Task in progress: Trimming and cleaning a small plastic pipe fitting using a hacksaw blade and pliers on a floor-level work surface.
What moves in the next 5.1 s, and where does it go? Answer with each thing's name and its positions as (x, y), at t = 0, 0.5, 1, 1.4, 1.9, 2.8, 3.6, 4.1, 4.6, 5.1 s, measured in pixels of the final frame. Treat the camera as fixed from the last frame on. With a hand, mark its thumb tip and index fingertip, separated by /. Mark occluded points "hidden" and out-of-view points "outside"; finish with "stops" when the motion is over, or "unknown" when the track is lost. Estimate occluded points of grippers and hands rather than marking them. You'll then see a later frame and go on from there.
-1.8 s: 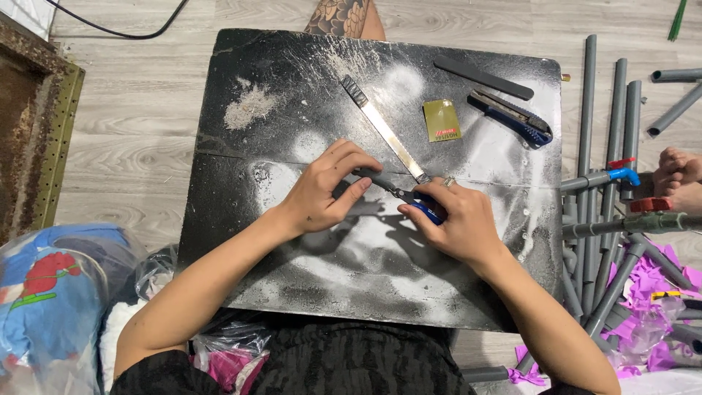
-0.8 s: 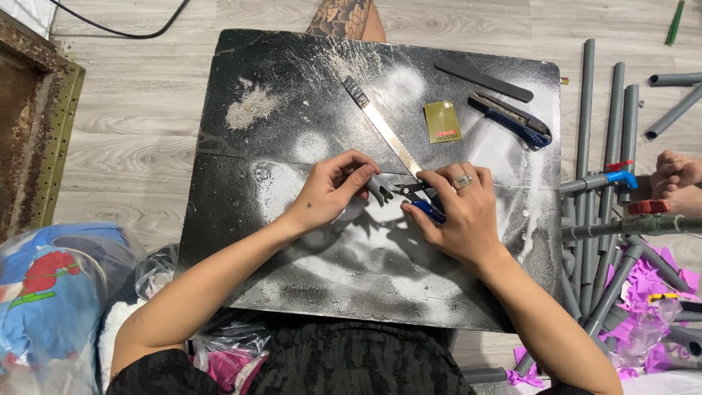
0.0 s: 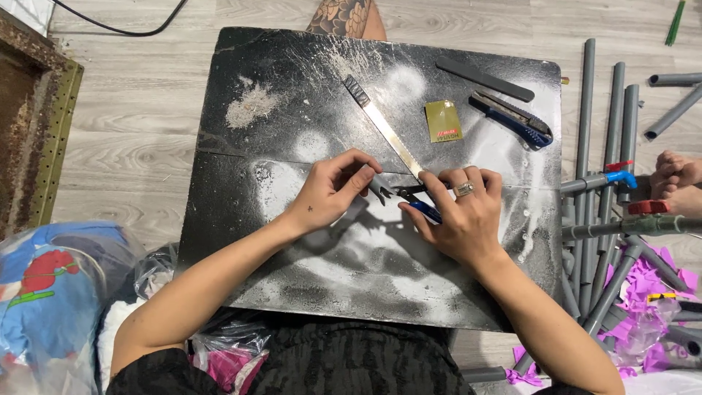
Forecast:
blue-handled cutting pliers: (420, 201) (414, 199) (410, 203) (413, 206) (434, 193) (419, 200) (412, 208) stops
short notched grey pipe piece: (375, 185) (372, 185) (370, 186) (371, 189) (362, 161) (370, 155) (397, 194) (395, 196) (398, 184) (389, 180)
left hand: (375, 168)/(383, 170) (381, 175)/(386, 165) (379, 177)/(388, 153) (380, 182)/(393, 160) (363, 164)/(373, 147) (369, 170)/(369, 144) (390, 199)/(388, 182) (384, 193)/(384, 187) (359, 173)/(383, 164) (384, 187)/(383, 171)
right hand: (404, 201)/(423, 174) (404, 199)/(422, 174) (403, 203)/(421, 187) (405, 211)/(420, 196) (413, 194)/(431, 173) (402, 204)/(415, 179) (407, 200)/(405, 185) (408, 199)/(405, 186) (413, 194)/(413, 178) (423, 187)/(411, 181)

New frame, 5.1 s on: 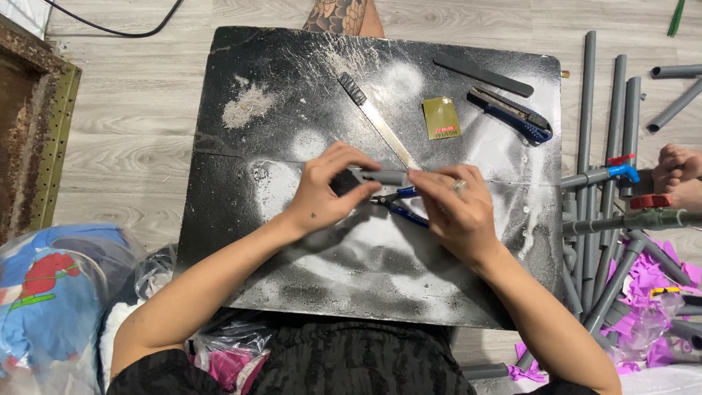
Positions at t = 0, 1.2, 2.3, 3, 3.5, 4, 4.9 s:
short notched grey pipe piece: (386, 178) (399, 189) (389, 204) (429, 166) (421, 169) (421, 169) (407, 185)
left hand: (381, 185)/(379, 169) (387, 197)/(384, 188) (397, 242)/(400, 214) (360, 161)/(377, 157) (354, 152)/(364, 149) (367, 168)/(343, 108) (383, 213)/(397, 187)
right hand: (420, 184)/(408, 179) (412, 200)/(414, 180) (399, 210)/(400, 184) (437, 174)/(445, 155) (428, 176)/(436, 160) (427, 175)/(435, 161) (414, 194)/(423, 182)

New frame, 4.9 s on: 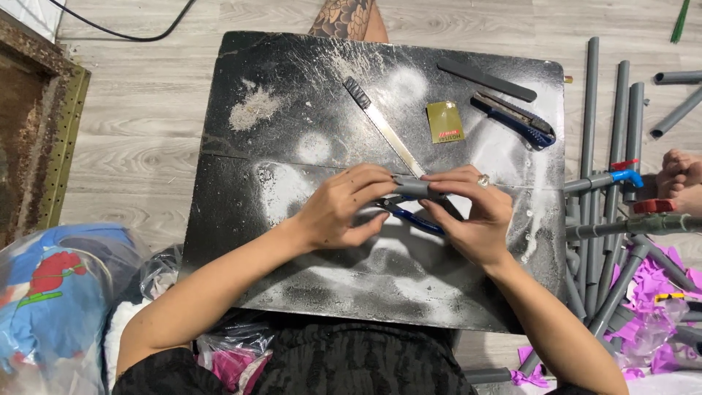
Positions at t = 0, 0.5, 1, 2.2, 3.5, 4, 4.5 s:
short notched grey pipe piece: (410, 188) (398, 206) (390, 211) (385, 219) (388, 223) (387, 221) (374, 195)
left hand: (386, 215)/(400, 190) (396, 239)/(399, 214) (392, 245)/(392, 219) (395, 246)/(393, 218) (400, 238)/(406, 222) (400, 234)/(398, 222) (390, 208)/(385, 193)
right hand: (417, 196)/(426, 184) (408, 213)/(415, 207) (403, 215)/(407, 207) (404, 218)/(403, 213) (405, 212)/(403, 218) (408, 208)/(403, 211) (418, 195)/(415, 192)

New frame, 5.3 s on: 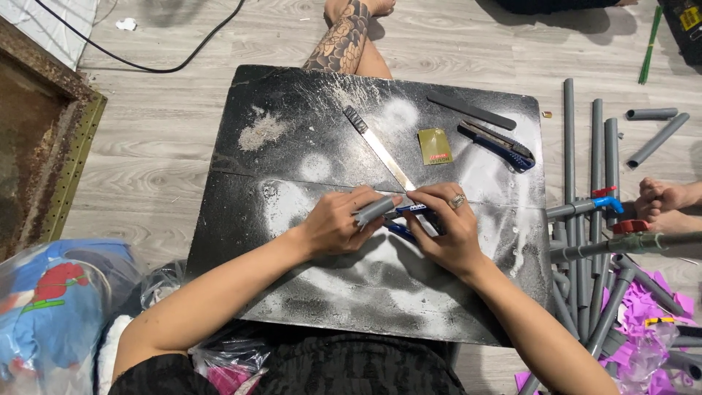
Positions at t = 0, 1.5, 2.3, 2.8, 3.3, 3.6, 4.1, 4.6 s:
blue-handled cutting pliers: (404, 217) (404, 217) (404, 217) (402, 216) (385, 199) (358, 192) (344, 181) (336, 168)
short notched grey pipe piece: (374, 210) (381, 228) (425, 187) (425, 196) (426, 194) (431, 193) (412, 201) (414, 202)
left hand: (386, 219)/(385, 213) (383, 234)/(387, 227) (375, 193)/(374, 194) (382, 221)/(394, 197) (375, 202)/(377, 182) (362, 197)/(352, 184) (371, 192)/(367, 172) (350, 177)/(371, 176)
right hand: (406, 209)/(406, 195) (398, 226)/(400, 218) (430, 195)/(445, 177) (424, 197)/(431, 183) (425, 198)/(432, 183) (429, 195)/(438, 181) (411, 204)/(415, 189) (412, 210)/(406, 188)

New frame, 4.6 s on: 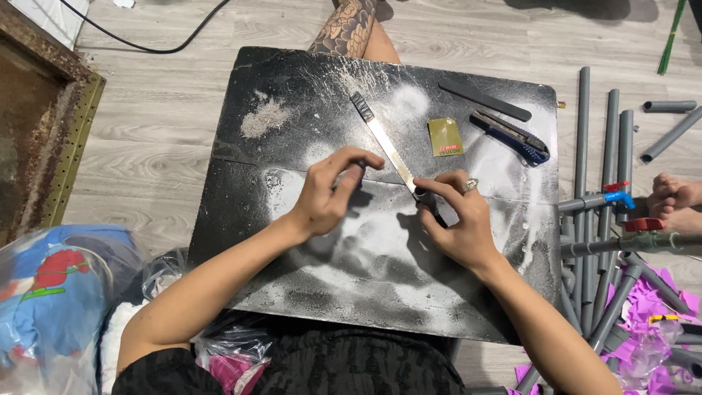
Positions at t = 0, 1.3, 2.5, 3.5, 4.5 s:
blue-handled cutting pliers: (359, 170) (286, 134) (285, 135) (385, 172) (401, 196)
short notched grey pipe piece: (424, 195) (373, 180) (383, 147) (419, 204) (412, 194)
left hand: (359, 169)/(381, 168) (278, 119)/(310, 122) (279, 122)/(309, 122) (397, 184)/(404, 165) (401, 203)/(402, 188)
right hand: (422, 203)/(417, 180) (362, 187)/(365, 177) (370, 154)/(379, 138) (418, 209)/(409, 192) (458, 229)/(480, 168)

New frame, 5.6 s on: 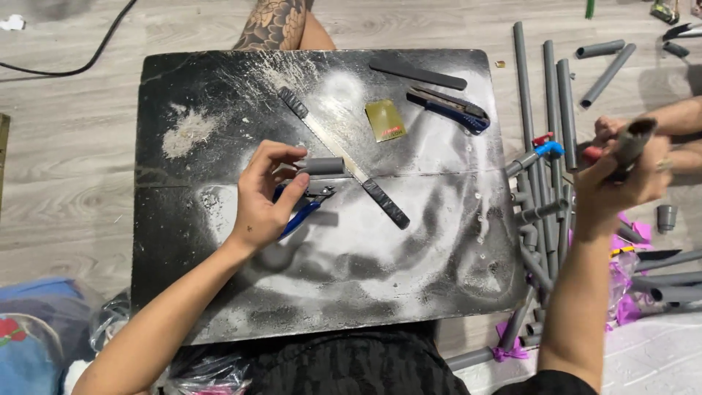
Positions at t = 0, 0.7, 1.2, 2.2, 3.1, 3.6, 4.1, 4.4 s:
blue-handled cutting pliers: (304, 207) (300, 200) (300, 201) (301, 202) (301, 199) (298, 198) (275, 189) (293, 203)
short notched grey pipe piece: (320, 166) (319, 167) (312, 191) (299, 167) (336, 191) (336, 190) (333, 187) (319, 190)
grey pipe with red-handled valve: (616, 159) (454, 179) (441, 194) (443, 181) (412, 173) (403, 180) (399, 180) (386, 183)
left hand: (304, 173)/(304, 155) (314, 175)/(308, 149) (333, 194)/(333, 185) (321, 178)/(303, 156) (340, 197)/(344, 177) (339, 197)/(348, 177) (337, 197)/(344, 185) (336, 193)/(339, 172)
right hand: (618, 151)/(642, 133) (405, 178)/(398, 163) (395, 196)/(386, 176) (426, 184)/(418, 162) (454, 160)/(463, 151) (436, 175)/(455, 161) (435, 177)/(450, 162) (414, 184)/(433, 168)

